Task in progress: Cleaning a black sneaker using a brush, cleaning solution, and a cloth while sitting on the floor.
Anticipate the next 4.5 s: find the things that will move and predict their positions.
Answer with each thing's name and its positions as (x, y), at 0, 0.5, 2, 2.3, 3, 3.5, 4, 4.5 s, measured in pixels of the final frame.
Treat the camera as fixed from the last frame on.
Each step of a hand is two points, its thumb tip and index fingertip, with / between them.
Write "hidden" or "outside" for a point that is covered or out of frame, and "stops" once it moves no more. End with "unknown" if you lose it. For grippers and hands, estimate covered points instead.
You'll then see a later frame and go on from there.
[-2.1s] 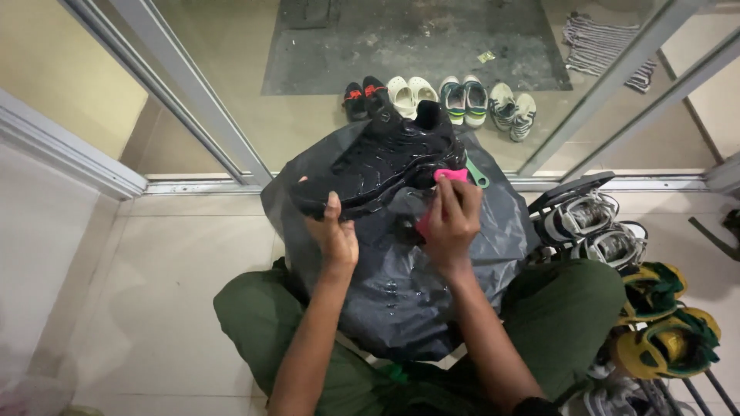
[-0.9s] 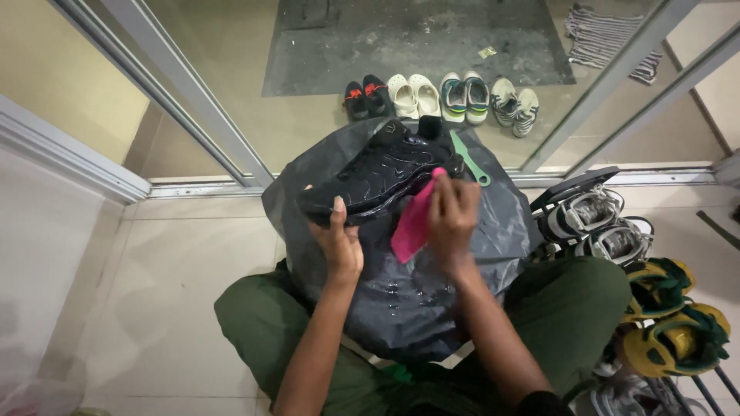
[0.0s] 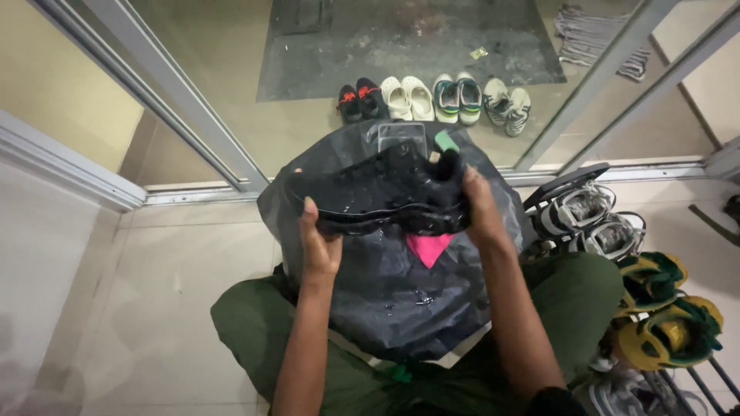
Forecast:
black sneaker: (382, 194) (369, 177) (519, 223) (549, 238) (580, 269) (584, 281) stops
black sneaker: hidden hidden (715, 325) (715, 325) (715, 325) (715, 325) (715, 325) (695, 326)
left hand: (311, 209)/(321, 196) (357, 189)/(332, 179) (568, 235)/(550, 199) (616, 247)/(595, 215) (644, 263)/(627, 247) (662, 267)/(643, 263) (659, 277)/(635, 266) (672, 330)/(689, 308)
right hand: (465, 170)/(444, 175) (391, 248)/(422, 202) (603, 255)/(612, 228) (635, 268)/(649, 252) (663, 285)/(677, 281) (656, 285)/(670, 281) (651, 291)/(664, 291) (681, 339)/(700, 337)

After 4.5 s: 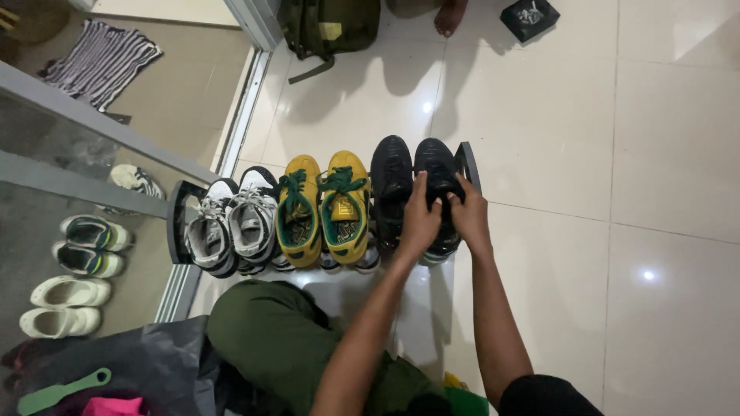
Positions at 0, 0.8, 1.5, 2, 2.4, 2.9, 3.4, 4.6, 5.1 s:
black sneaker: (437, 194) (441, 195) (444, 239) outside outside outside outside outside outside
green scrub brush: (64, 392) (64, 392) (64, 392) (64, 392) (64, 392) (64, 392) (64, 392) (135, 377) (117, 385)
left hand: (438, 203)/(425, 172) (430, 196)/(431, 176) (429, 238)/(419, 202) outside outside outside outside outside outside
right hand: (451, 194)/(456, 174) (457, 190)/(461, 182) (454, 223)/(465, 203) outside/(302, 384) outside outside outside outside outside

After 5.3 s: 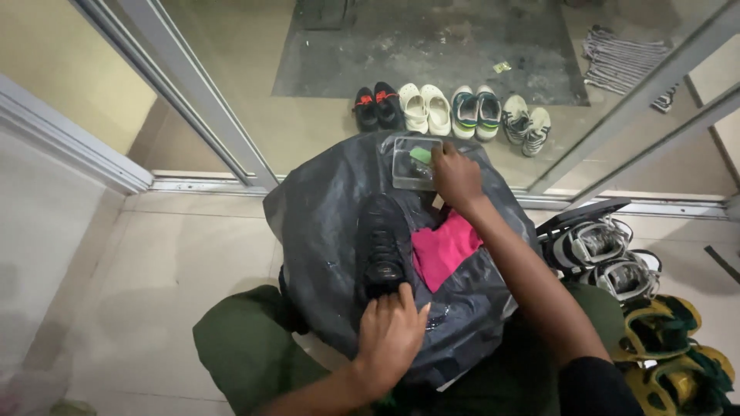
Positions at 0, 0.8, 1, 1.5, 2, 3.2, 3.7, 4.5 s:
black sneaker: (383, 261) (370, 254) (355, 253) (393, 219) (398, 212) (394, 195) (378, 180) (386, 196)
green scrub brush: (430, 158) (431, 162) (437, 165) (488, 178) (422, 226) (390, 268) (391, 263) (400, 257)
left hand: (425, 304)/(404, 301) (378, 298)/(374, 300) (363, 279)/(348, 280) (356, 200)/(337, 247) (367, 196)/(358, 235) (358, 199)/(358, 234) (351, 192)/(351, 224) (351, 192)/(349, 230)
right hand: (442, 165)/(440, 151) (445, 174)/(439, 151) (446, 175)/(440, 158) (482, 186)/(492, 166) (436, 230)/(424, 224) (405, 272)/(396, 267) (411, 270)/(407, 269) (412, 259)/(404, 259)

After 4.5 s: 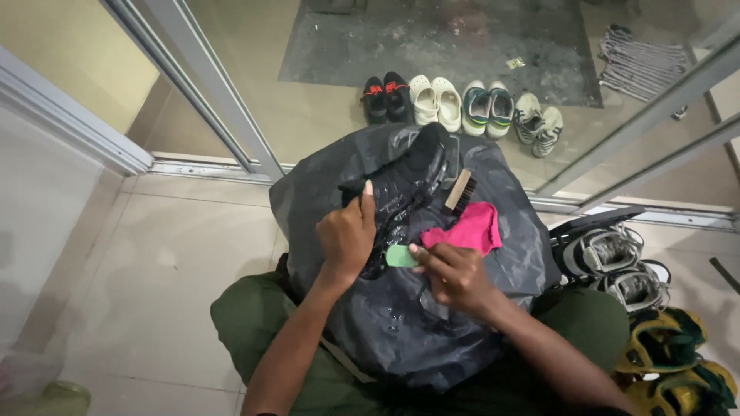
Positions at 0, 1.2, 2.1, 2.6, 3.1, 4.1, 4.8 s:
black sneaker: (399, 194) (410, 213) (409, 217) (408, 219) (407, 226) (401, 230) (393, 232)
green scrub brush: (413, 258) (475, 201) (447, 235) (476, 215) (456, 235) (457, 236) (468, 244)
left hand: (364, 189)/(360, 228) (376, 199)/(363, 235) (365, 198)/(352, 236) (364, 199)/(345, 238) (365, 202)/(347, 241) (359, 207)/(338, 246) (340, 207)/(330, 244)
right hand: (424, 260)/(416, 259) (487, 210)/(479, 202) (460, 238)/(449, 232) (488, 218)/(479, 218) (464, 235)/(459, 237) (463, 241)/(463, 239) (471, 248)/(470, 246)

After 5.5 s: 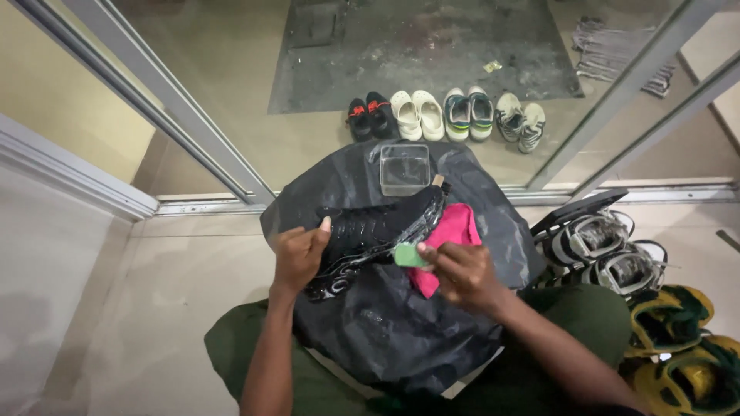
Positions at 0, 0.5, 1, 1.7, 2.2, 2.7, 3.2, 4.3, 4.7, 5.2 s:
black sneaker: (370, 238) (374, 230) (391, 247) (434, 252) (430, 257) (418, 262) (411, 260) (405, 256) (405, 255) (400, 265)
green scrub brush: (420, 258) (461, 207) (479, 204) (536, 259) (507, 288) (481, 259) (457, 309) (447, 305) (449, 297) (464, 294)
left hand: (328, 222)/(315, 255) (329, 214)/(317, 252) (342, 222)/(325, 250) (379, 213)/(390, 211) (385, 224)/(382, 215) (435, 323)/(430, 270) (430, 335)/(433, 276) (423, 324)/(425, 270) (421, 327)/(423, 269) (407, 330)/(403, 279)
right hand: (433, 255)/(424, 256) (473, 213)/(468, 212) (473, 211)/(477, 228) (489, 272)/(510, 264) (463, 294)/(497, 280) (464, 301)/(483, 235) (471, 317)/(451, 284) (459, 313)/(435, 285) (463, 304)/(441, 272) (469, 307)/(458, 280)

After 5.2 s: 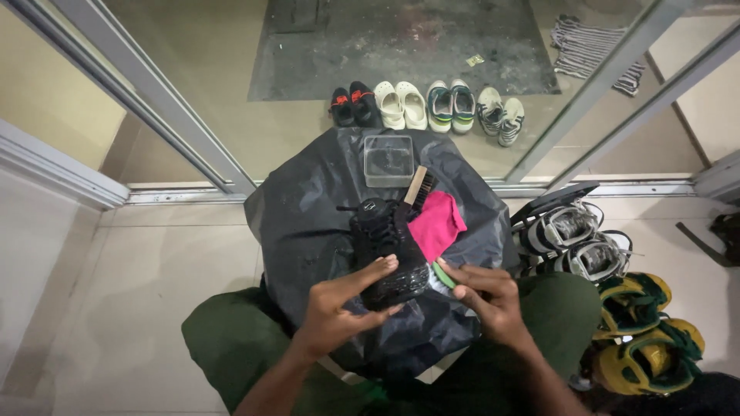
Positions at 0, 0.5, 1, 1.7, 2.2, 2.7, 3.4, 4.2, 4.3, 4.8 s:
black sneaker: (387, 251) (379, 263) (377, 267) (363, 265) (362, 260) (354, 260) (415, 249) (407, 235) stops
green scrub brush: (449, 280) (429, 285) (422, 283) (409, 292) (392, 294) (392, 146) (415, 142) (412, 279) (397, 287) (408, 276)
left hand: (394, 314)/(390, 264) (385, 336)/(378, 285) (372, 342)/(367, 289) (352, 334)/(335, 285) (342, 341)/(348, 283) (346, 332)/(342, 281) (386, 314)/(398, 295) (365, 298)/(371, 259) stops
right hand: (453, 293)/(443, 266) (436, 299)/(430, 272) (425, 296)/(421, 273) (414, 304)/(409, 279) (398, 306)/(390, 283) (399, 153)/(403, 144) (425, 150)/(424, 142) (423, 295)/(421, 282) (406, 301)/(401, 284) (427, 292)/(415, 272)

